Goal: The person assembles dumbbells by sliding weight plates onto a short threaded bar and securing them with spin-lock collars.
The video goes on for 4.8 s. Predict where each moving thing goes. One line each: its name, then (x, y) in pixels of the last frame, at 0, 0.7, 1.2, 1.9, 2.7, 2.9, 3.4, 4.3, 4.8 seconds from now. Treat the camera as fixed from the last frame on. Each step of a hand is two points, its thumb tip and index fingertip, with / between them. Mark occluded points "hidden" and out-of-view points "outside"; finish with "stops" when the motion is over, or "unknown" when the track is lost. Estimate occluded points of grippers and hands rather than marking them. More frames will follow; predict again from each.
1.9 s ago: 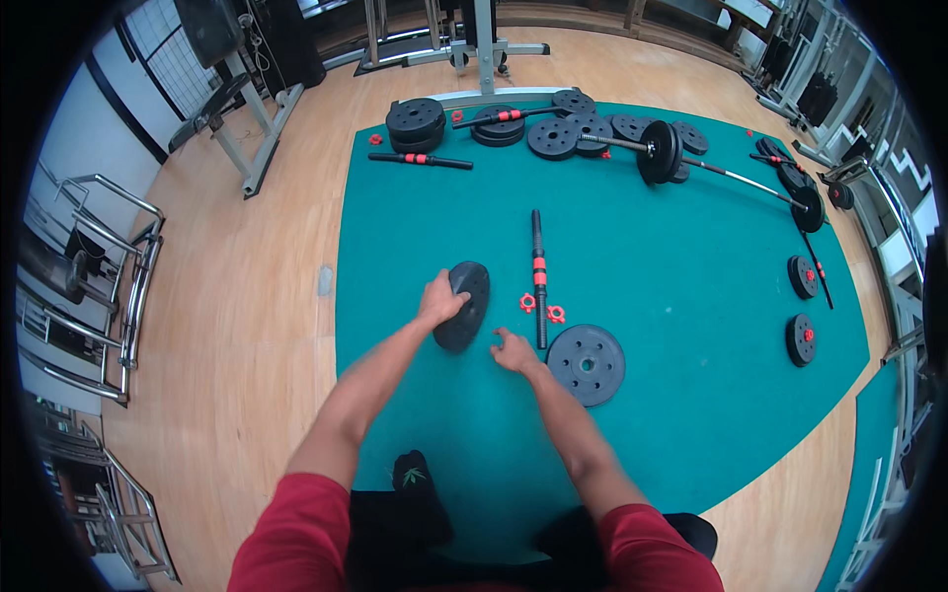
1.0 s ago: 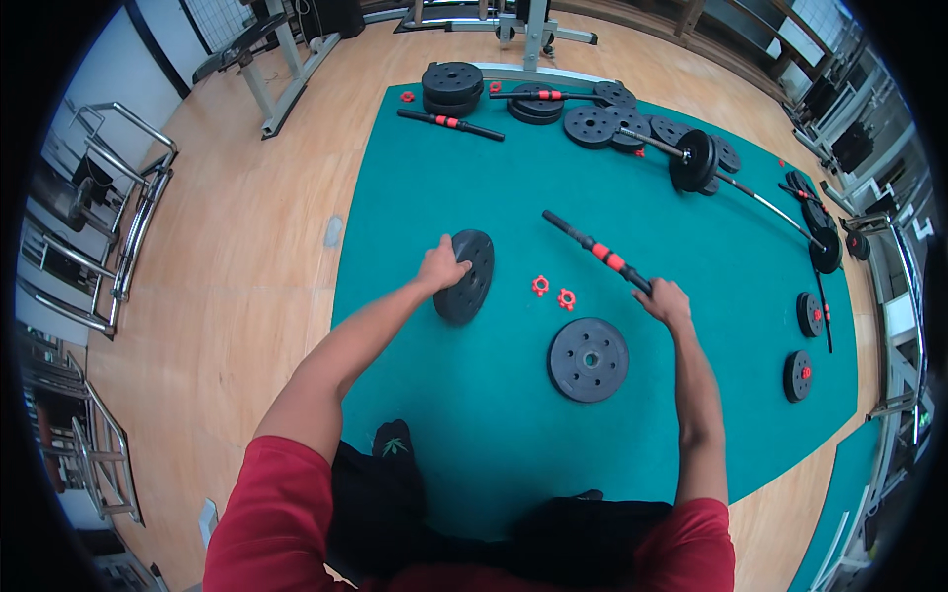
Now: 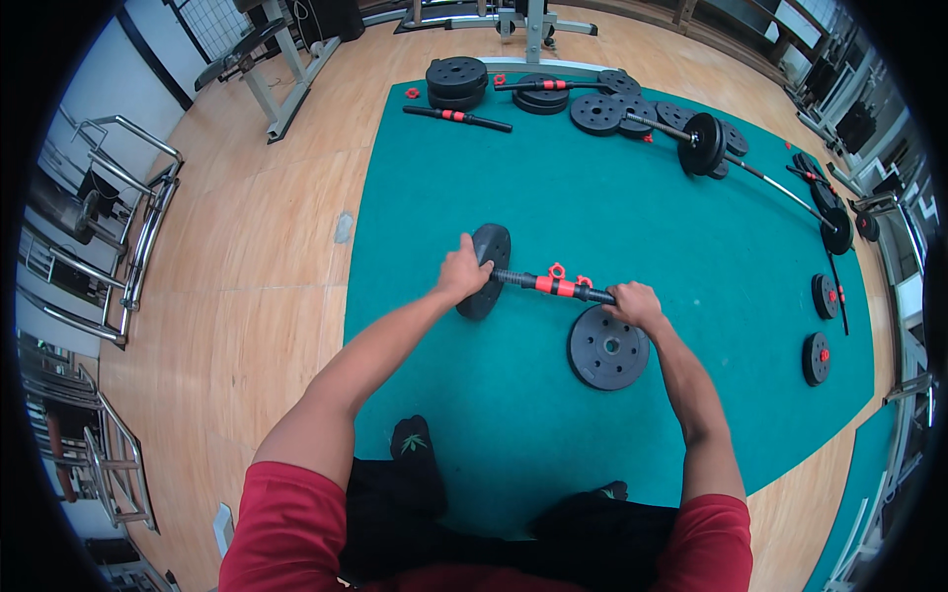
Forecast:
large black weight plate: (484, 271) (491, 276) (490, 281) (484, 284) (503, 289) (500, 292) (504, 306) (502, 310) (499, 320)
dumbbell bar with red grip: (554, 286) (534, 286) (533, 288) (530, 291) (542, 294) (544, 285) (548, 312) (545, 313) (539, 312)
red spin-lock collar: (557, 271) (557, 271) (557, 271) (557, 271) (557, 271) (557, 271) (557, 271) (546, 273) (488, 250)
left hand: (490, 265)/(465, 244) (484, 265)/(481, 259) (467, 296)/(479, 277) (458, 291)/(483, 271) (481, 297)/(495, 246) (483, 302)/(482, 250) (485, 311)/(496, 261) (483, 319)/(495, 267) (487, 314)/(490, 267)
right hand: (607, 308)/(614, 302) (583, 310)/(592, 303) (575, 304)/(586, 298) (592, 299)/(590, 278) (522, 305)/(522, 281) (525, 301)/(519, 280) (532, 319)/(531, 299) (549, 288)/(550, 272) (491, 256)/(496, 255)

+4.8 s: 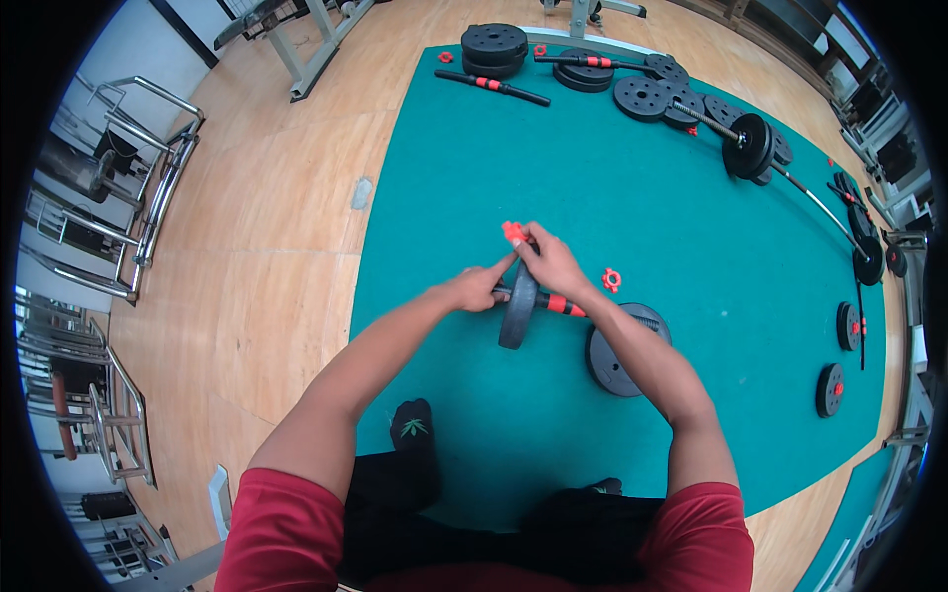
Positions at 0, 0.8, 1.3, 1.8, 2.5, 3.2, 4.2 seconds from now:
large black weight plate: (518, 306) (545, 276) (558, 272) (557, 272) stops
dumbbell bar with red grip: (561, 305) (596, 265) (603, 261) (600, 259) (597, 260) (593, 257) (590, 254)
red spin-lock collar: (514, 232) (521, 226) (538, 217) (540, 214) (517, 203) (487, 250) (492, 253)
left hand: (506, 299)/(515, 249) (528, 265)/(523, 261) (540, 259)/(532, 256) (534, 253)/(527, 223) (523, 210)/(513, 210) (504, 265)/(489, 240) (505, 270)/(498, 236)
right hand: (517, 240)/(523, 238) (534, 246)/(538, 216) (551, 240)/(554, 213) (550, 236)/(557, 208) (549, 234)/(560, 204) (545, 231)/(553, 203) (541, 229)/(545, 203)

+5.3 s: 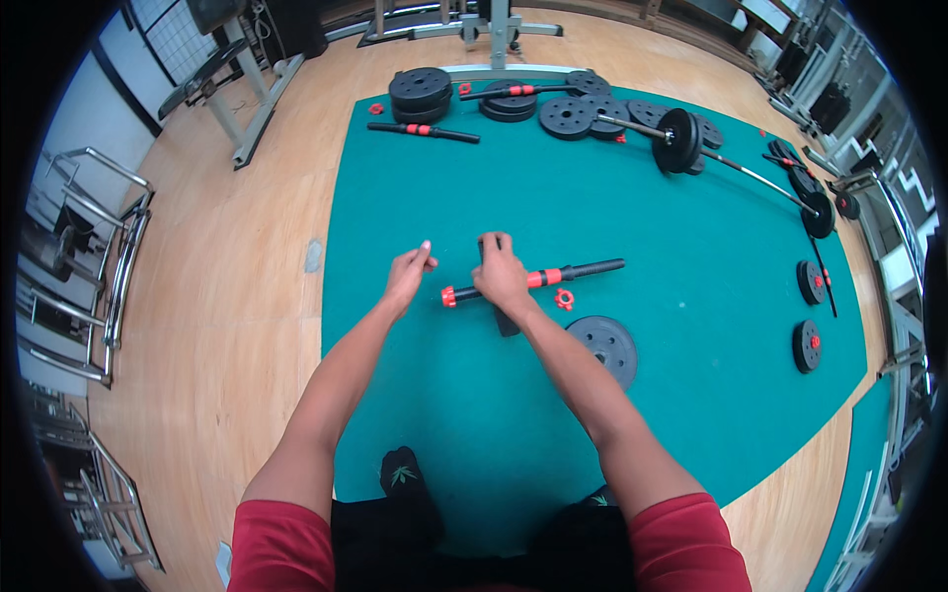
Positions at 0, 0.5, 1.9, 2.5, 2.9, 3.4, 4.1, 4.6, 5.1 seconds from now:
red spin-lock collar: (449, 296) (454, 299) (464, 295) (465, 295) (466, 293) (474, 293) (476, 295) (480, 300) (484, 290)
left hand: (433, 251)/(435, 262) (439, 258)/(434, 281) (444, 247)/(445, 263) (462, 261)/(461, 268) (451, 251)/(456, 262) (479, 310)/(469, 280) (471, 279)/(458, 278) (481, 264)/(468, 266) (474, 274)/(459, 267)
right hand: (484, 269)/(486, 241) (479, 274)/(482, 244) (487, 269)/(488, 241) (486, 269)/(487, 242) (487, 269)/(489, 241) (491, 270)/(491, 242) (499, 272)/(501, 242) (496, 272)/(499, 242) (506, 265)/(506, 235)

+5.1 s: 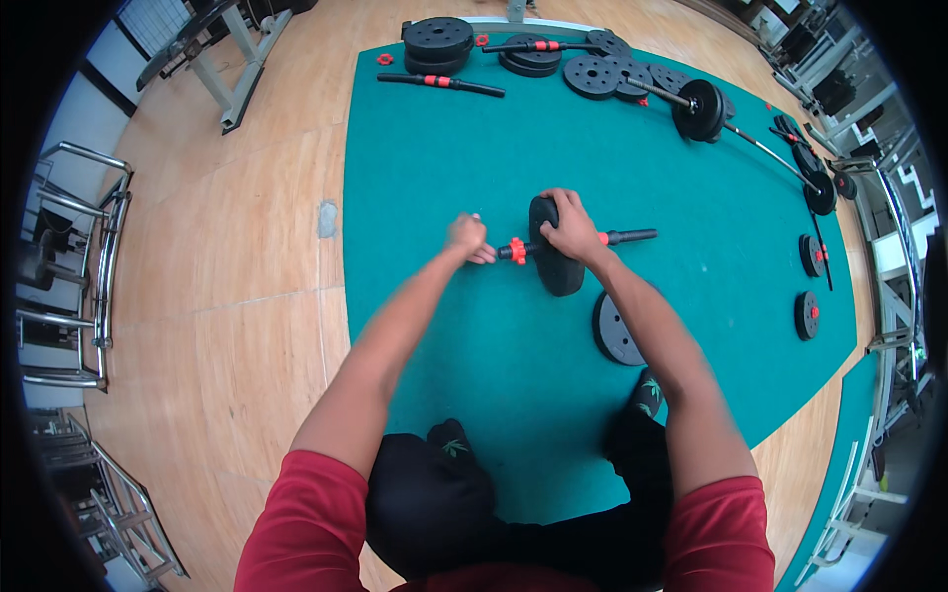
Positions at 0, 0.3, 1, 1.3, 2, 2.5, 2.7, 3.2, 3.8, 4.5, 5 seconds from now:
large black weight plate: (554, 252) (549, 251) (550, 254) (550, 253) (550, 250) (546, 251) (551, 250) (548, 251) (545, 248) (507, 261) (507, 263)
dumbbell bar with red grip: (587, 241) (586, 231) (582, 228) (582, 227) (581, 227) (580, 228) (583, 226) (577, 227) (586, 226) (546, 226) (544, 229)
large black weight plate: (630, 324) (630, 324) (630, 324) (630, 324) (630, 324) (630, 324) (630, 324) (630, 324) (630, 324) (634, 319) (640, 222)
red spin-lock collar: (517, 250) (509, 258) (499, 262) (499, 262) (496, 266) (487, 263) (492, 266) (494, 279) (573, 318) stops
left hand: (509, 234)/(486, 226) (522, 270)/(506, 237) (505, 249)/(483, 240) (497, 247)/(484, 241) (485, 243)/(470, 251) (500, 249)/(459, 247) (492, 246)/(460, 257) (480, 255)/(484, 266) (526, 261)/(516, 251) (499, 284)/(501, 276) (497, 284)/(498, 277)
right hand: (546, 226)/(545, 195) (538, 225)/(535, 194) (527, 223)/(522, 194) (529, 222)/(524, 193) (529, 222)/(524, 193) (528, 222)/(522, 192) (530, 221)/(525, 192) (529, 221)/(523, 192) (531, 217)/(530, 194) (631, 377)/(607, 366) (642, 271)/(620, 256)

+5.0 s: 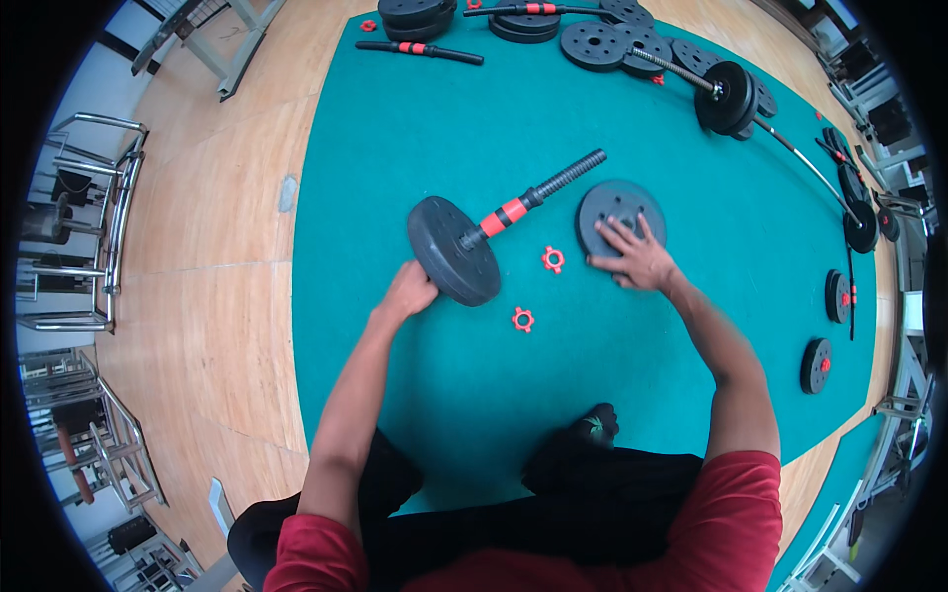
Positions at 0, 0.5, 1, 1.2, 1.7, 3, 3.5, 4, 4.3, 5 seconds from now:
large black weight plate: (453, 252) (451, 253) (447, 237) (448, 224) (463, 206) (532, 81) (562, 102) (560, 77) (519, 86) (510, 122)
dumbbell bar with red grip: (502, 218) (496, 220) (498, 230) (502, 226) (519, 222) (574, 90) (600, 123) (639, 141) (651, 142) (649, 140)
large black weight plate: (621, 223) (629, 186) stops
red spin-lock collar: (523, 320) (540, 256) (584, 207) stops
left hand: (437, 273)/(442, 265) (436, 279)/(439, 263) (425, 256)/(432, 239) (429, 237)/(439, 222) (440, 218)/(452, 213) (519, 93)/(505, 93) (562, 62)/(554, 77) (566, 81)/(559, 53) (507, 80)/(490, 72) (492, 117)/(458, 122)
right hand: (620, 281)/(593, 259) (547, 266)/(544, 240) (577, 199)/(614, 167) (616, 204)/(661, 178) (510, 235)/(515, 218) (557, 101)/(560, 98) (590, 122)/(594, 123) (624, 139)/(630, 139) (639, 138)/(649, 141) (636, 139)/(647, 139)

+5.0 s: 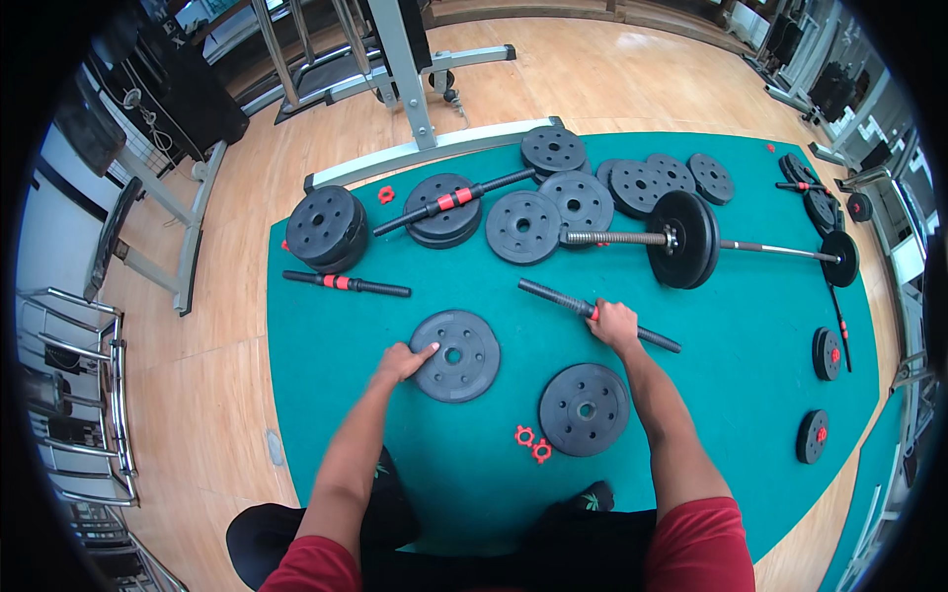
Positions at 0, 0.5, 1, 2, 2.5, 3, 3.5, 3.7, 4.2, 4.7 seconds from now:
large black weight plate: (453, 355) (451, 357) (451, 357) (451, 357) (451, 357) (457, 352) (457, 349) (468, 344) (452, 321) (479, 328)
dumbbell bar with red grip: (601, 315) (613, 320) (618, 322) (582, 340) (567, 333) (576, 334) (581, 320) (587, 325) (550, 332) (539, 329)
smaller black weight plate: (523, 226) (523, 225) (526, 225) (522, 329) (524, 330) (545, 326) (542, 319) (551, 328) (511, 327) (503, 327)
left hand: (435, 348)/(404, 351) (524, 277)/(514, 232) (512, 255)/(505, 225) (522, 342)/(516, 320) (513, 330)/(512, 320) (447, 354)/(407, 354) (445, 347)/(435, 355) (446, 337)/(431, 336) (460, 317)/(432, 317) (475, 331)/(461, 319)
right hand: (587, 320)/(599, 312) (594, 322)/(615, 320) (606, 320)/(618, 319) (567, 342)/(573, 337) (544, 343)/(552, 330) (555, 338)/(564, 330) (555, 327)/(566, 321) (562, 331)/(575, 327) (531, 336)/(540, 329) (517, 335)/(524, 327)

